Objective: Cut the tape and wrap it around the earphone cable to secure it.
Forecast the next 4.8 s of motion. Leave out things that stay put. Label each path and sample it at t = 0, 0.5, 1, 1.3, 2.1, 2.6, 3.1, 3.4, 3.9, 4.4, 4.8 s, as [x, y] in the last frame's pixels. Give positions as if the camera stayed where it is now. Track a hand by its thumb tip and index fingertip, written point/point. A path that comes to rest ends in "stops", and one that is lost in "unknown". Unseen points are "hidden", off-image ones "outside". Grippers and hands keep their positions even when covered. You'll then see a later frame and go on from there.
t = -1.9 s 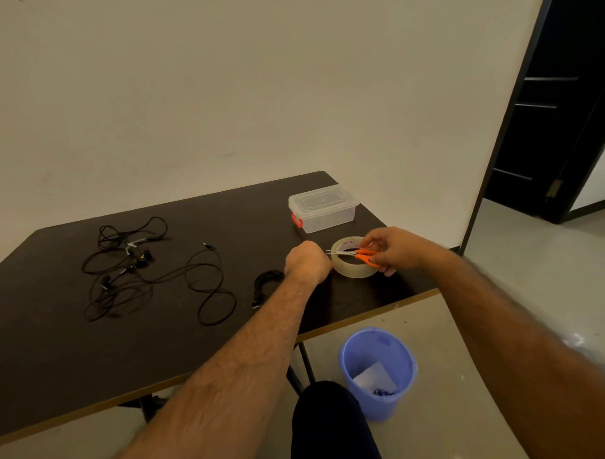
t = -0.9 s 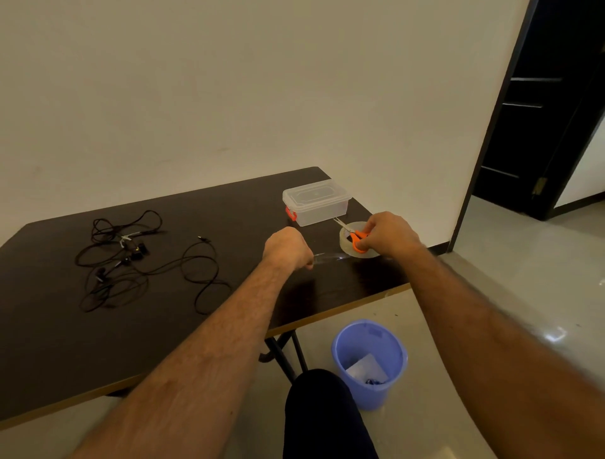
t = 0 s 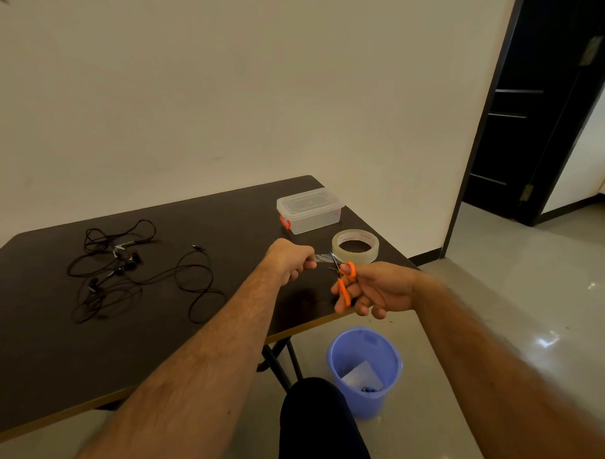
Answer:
strip of clear tape: [323, 258] [320, 259] [311, 262] [309, 259] [306, 261] [292, 258] [273, 257] [282, 259] [283, 260] [252, 253] [235, 247]
coiled black earphones: [254, 285] [254, 285] [254, 285] [254, 285] [254, 285] [254, 285] [254, 285] [260, 287] [262, 288] [251, 296] [244, 300]
left hand: [310, 259]/[313, 264] [308, 260]/[310, 267] [302, 257]/[299, 255] [296, 255]/[295, 256] [303, 253]/[304, 255] [288, 253]/[291, 256] [247, 270]/[250, 268] [276, 300]/[264, 283] [269, 294]/[262, 293] [267, 278]/[268, 291] [247, 267]/[266, 282]
right hand: [340, 265]/[333, 295] [332, 267]/[329, 287] [341, 280]/[346, 276] [347, 281]/[357, 259] [352, 268]/[360, 257] [295, 249]/[294, 252] [277, 252]/[278, 258] [286, 254]/[286, 259] [288, 252]/[288, 259] [258, 245]/[256, 248] [244, 234]/[243, 238]

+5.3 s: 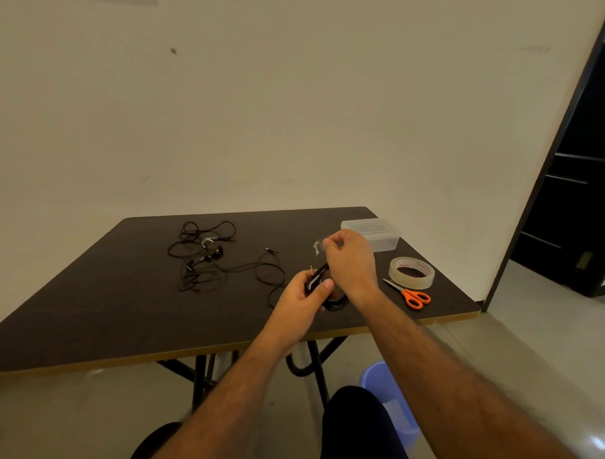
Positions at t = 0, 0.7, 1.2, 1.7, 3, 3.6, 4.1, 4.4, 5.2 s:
strip of clear tape: [319, 246] [306, 234] [326, 253] [310, 252] [314, 259] [322, 267] [318, 259] [315, 253] hidden
coiled black earphones: [328, 291] [316, 312] [318, 305] [328, 309] [326, 313] [334, 311] [329, 305] [325, 303] [308, 305]
left hand: [330, 281]/[330, 276] [303, 264]/[305, 294] [299, 253]/[304, 277] [307, 249]/[318, 267] [310, 261]/[327, 276] [322, 261]/[315, 271] [318, 254]/[322, 246] [317, 255]/[321, 255] [304, 251]/[304, 276]
right hand: [329, 238]/[325, 244] [319, 226]/[314, 236] [324, 251]/[330, 250] [309, 253]/[317, 252] [315, 242]/[319, 261] [321, 259]/[318, 279] [315, 250]/[316, 274] [314, 248]/[314, 260] [301, 259]/[296, 247]

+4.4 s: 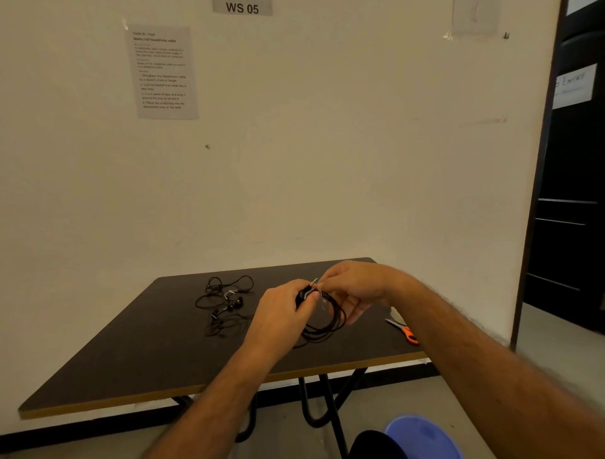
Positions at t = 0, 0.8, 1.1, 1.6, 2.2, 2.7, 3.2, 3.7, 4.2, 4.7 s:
coiled black earphones: [320, 313] [309, 313] [310, 317] [306, 315] [299, 318] [309, 312] [318, 318] [317, 319] [311, 313] [313, 314]
left hand: [318, 289]/[321, 289] [309, 286]/[309, 305] [311, 292]/[310, 307] [300, 290]/[305, 307] [301, 289]/[308, 301] [306, 287]/[313, 297] [318, 297]/[320, 309] [313, 293]/[317, 309] [307, 289]/[312, 303] [311, 291]/[310, 306]
right hand: [316, 285]/[317, 295] [307, 293]/[303, 285] [310, 296]/[303, 294] [311, 294]/[301, 293] [304, 305]/[301, 289] [309, 289]/[309, 293] [321, 307]/[323, 301] [324, 299]/[315, 297] [307, 292]/[303, 283] [314, 296]/[313, 300]

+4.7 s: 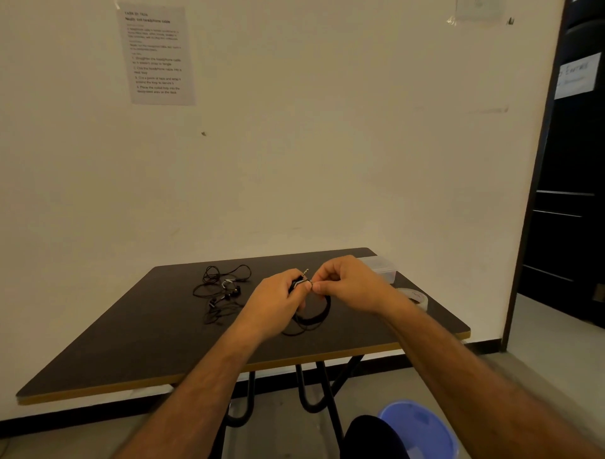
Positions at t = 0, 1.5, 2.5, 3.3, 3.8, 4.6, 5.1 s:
coiled black earphones: [310, 302] [318, 309] [316, 315] [317, 312] [314, 309] [312, 308] [317, 310]
left hand: [309, 279]/[308, 293] [316, 286]/[313, 302] [315, 291]/[317, 306] [321, 288]/[323, 303] [312, 283]/[315, 299] [316, 283]/[317, 300] [311, 287]/[318, 299]
right hand: [312, 284]/[310, 288] [315, 288]/[307, 263] [322, 291]/[317, 283] [321, 298]/[327, 291] [317, 286]/[311, 285] [317, 287]/[314, 291] [333, 296]/[325, 299]

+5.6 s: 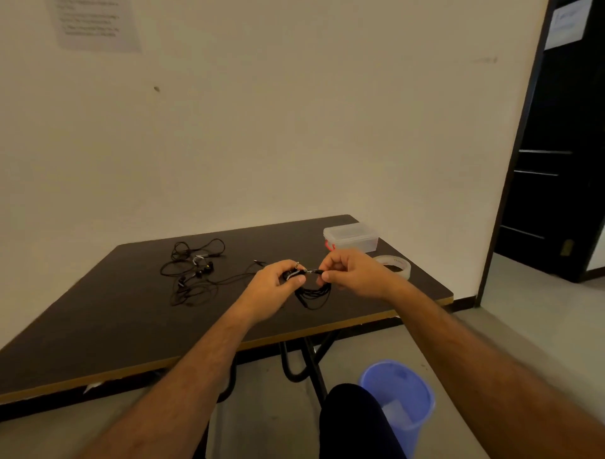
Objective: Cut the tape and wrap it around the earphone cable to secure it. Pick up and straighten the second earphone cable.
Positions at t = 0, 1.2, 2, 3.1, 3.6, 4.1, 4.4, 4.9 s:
strip of clear tape: [313, 272] [321, 303] hidden [323, 304] hidden hidden hidden hidden
coiled black earphones: [310, 284] [319, 292] [333, 298] stops
loose black earphones: [223, 283] [223, 283] [223, 283] [223, 283] [223, 283] [220, 275] [224, 274] [230, 234]
left hand: [304, 275]/[309, 275] [302, 294]/[312, 276] [323, 288]/[324, 283] [288, 258]/[288, 259] [207, 279]/[204, 270] [205, 291]/[206, 293] [217, 267]/[221, 273] [228, 190]/[231, 193]
right hand: [321, 275]/[318, 277] [329, 298]/[324, 294] [342, 288]/[335, 283] [354, 258]/[351, 257] [269, 275]/[269, 267] [251, 289]/[251, 290] [245, 279]/[245, 285] [233, 196]/[224, 190]

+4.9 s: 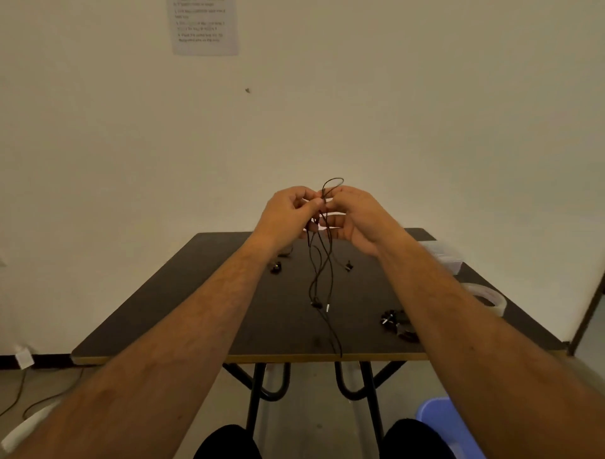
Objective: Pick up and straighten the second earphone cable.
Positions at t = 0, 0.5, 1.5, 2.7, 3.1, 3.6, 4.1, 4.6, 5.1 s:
loose black earphones: [324, 248] [351, 219] [342, 157] [374, 238] [377, 199] [370, 204] [373, 203] [392, 204] [387, 260]
left hand: [320, 200]/[323, 204] [299, 148]/[296, 160] [331, 8]/[330, 30] [177, 6]/[180, 17] [327, 97]/[321, 115] [285, 80]/[282, 89] [309, 76]/[316, 94] [338, 99]/[341, 125] [331, 170]/[341, 199]
right hand: [325, 207]/[315, 200] [361, 105]/[349, 97] [339, 53]/[338, 56] [344, 178]/[345, 186] [330, 103]/[335, 111] [370, 133]/[368, 131] [342, 151]/[349, 128] [335, 131]/[329, 122] [347, 169]/[340, 165]

